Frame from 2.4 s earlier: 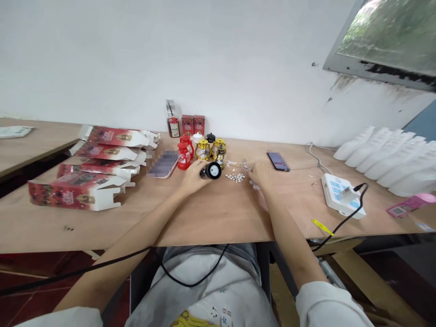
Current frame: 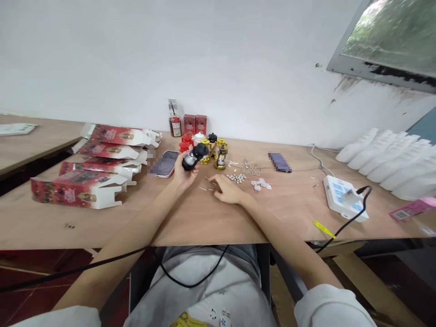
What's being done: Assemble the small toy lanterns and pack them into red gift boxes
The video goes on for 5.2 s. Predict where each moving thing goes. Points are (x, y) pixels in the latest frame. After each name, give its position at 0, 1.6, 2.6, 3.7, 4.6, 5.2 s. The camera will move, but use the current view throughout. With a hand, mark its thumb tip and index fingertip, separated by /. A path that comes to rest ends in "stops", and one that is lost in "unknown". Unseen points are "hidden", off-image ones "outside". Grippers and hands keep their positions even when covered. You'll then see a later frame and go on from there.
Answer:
black toy lantern: (194, 157) (181, 153) (161, 148) (153, 146) (184, 159) (205, 167)
left hand: (189, 152)/(196, 155) (169, 148)/(170, 149) (149, 148)/(158, 149) (144, 148)/(153, 151) unknown
right hand: (217, 191)/(209, 184) (200, 201)/(202, 182) (202, 202)/(205, 180) (203, 198)/(204, 182) (210, 180)/(215, 163) (214, 177)/(219, 160)

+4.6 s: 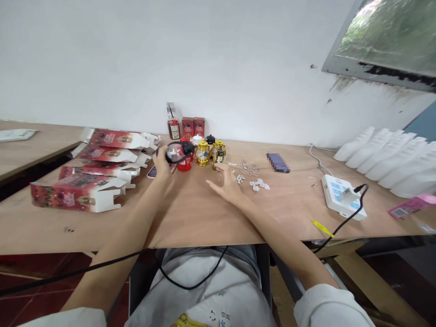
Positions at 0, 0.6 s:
black toy lantern: (182, 160) (203, 168)

